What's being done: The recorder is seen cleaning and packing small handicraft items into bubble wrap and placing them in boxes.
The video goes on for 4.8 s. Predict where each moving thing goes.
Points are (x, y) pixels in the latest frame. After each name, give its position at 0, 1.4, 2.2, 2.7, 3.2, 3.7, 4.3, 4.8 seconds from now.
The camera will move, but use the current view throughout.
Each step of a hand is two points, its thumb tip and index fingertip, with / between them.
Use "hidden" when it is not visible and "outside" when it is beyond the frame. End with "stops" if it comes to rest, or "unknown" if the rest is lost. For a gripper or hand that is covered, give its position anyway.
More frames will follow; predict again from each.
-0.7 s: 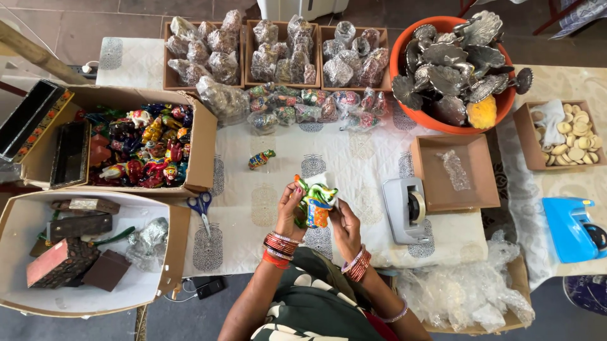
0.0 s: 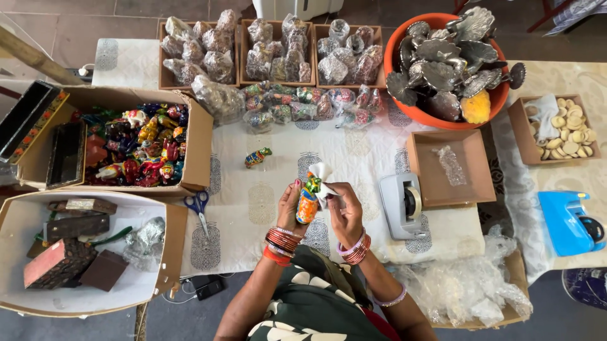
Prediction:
green painted camel figurine: (308, 201) (291, 182) (279, 186) (293, 180) (295, 176) (295, 172) (291, 177) (315, 185)
white wiping cloth: (322, 180) (299, 201) (298, 201) (312, 194) (307, 189) (307, 184) (304, 184) (312, 165)
left hand: (295, 183)/(301, 186) (280, 190)/(273, 190) (273, 193)/(259, 194) (284, 188)/(269, 188) (287, 186)/(272, 187) (286, 183)/(274, 185) (291, 187)/(278, 181) (301, 187)/(292, 184)
right hand: (330, 197)/(326, 186) (312, 219)/(299, 207) (307, 204)/(306, 194) (316, 194)/(313, 192) (312, 198)/(313, 190) (309, 198)/(313, 194) (318, 196)/(318, 190) (330, 182)/(319, 177)

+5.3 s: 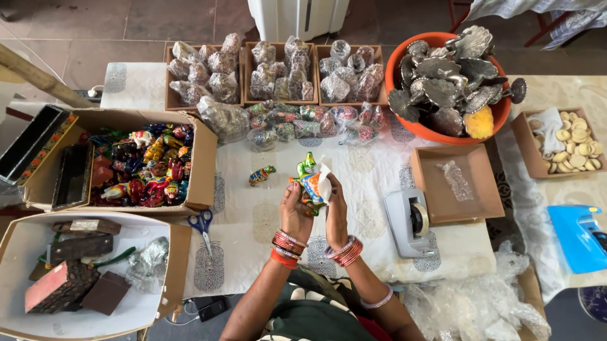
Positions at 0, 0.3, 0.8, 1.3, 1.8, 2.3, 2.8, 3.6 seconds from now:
green painted camel figurine: (310, 183) (304, 171) (319, 165) (313, 166) (316, 175) (312, 187) (315, 196) hidden
white wiping cloth: (325, 183) (317, 195) (328, 195) (322, 198) (337, 186) (325, 191) (331, 182) (316, 192)
left hand: (295, 186)/(297, 188) (294, 180)/(295, 182) (305, 176)/(301, 176) (301, 179)/(298, 180) (302, 176)/(307, 176) (305, 182)/(316, 179) (306, 189)/(320, 189) (316, 203)/(313, 192)
right hand: (333, 196)/(328, 177) (315, 222)/(329, 188) (328, 207)/(325, 191) (322, 212)/(329, 188) (334, 207)/(334, 186) (324, 207)/(329, 182) (330, 201)/(336, 175) (330, 201)/(326, 179)

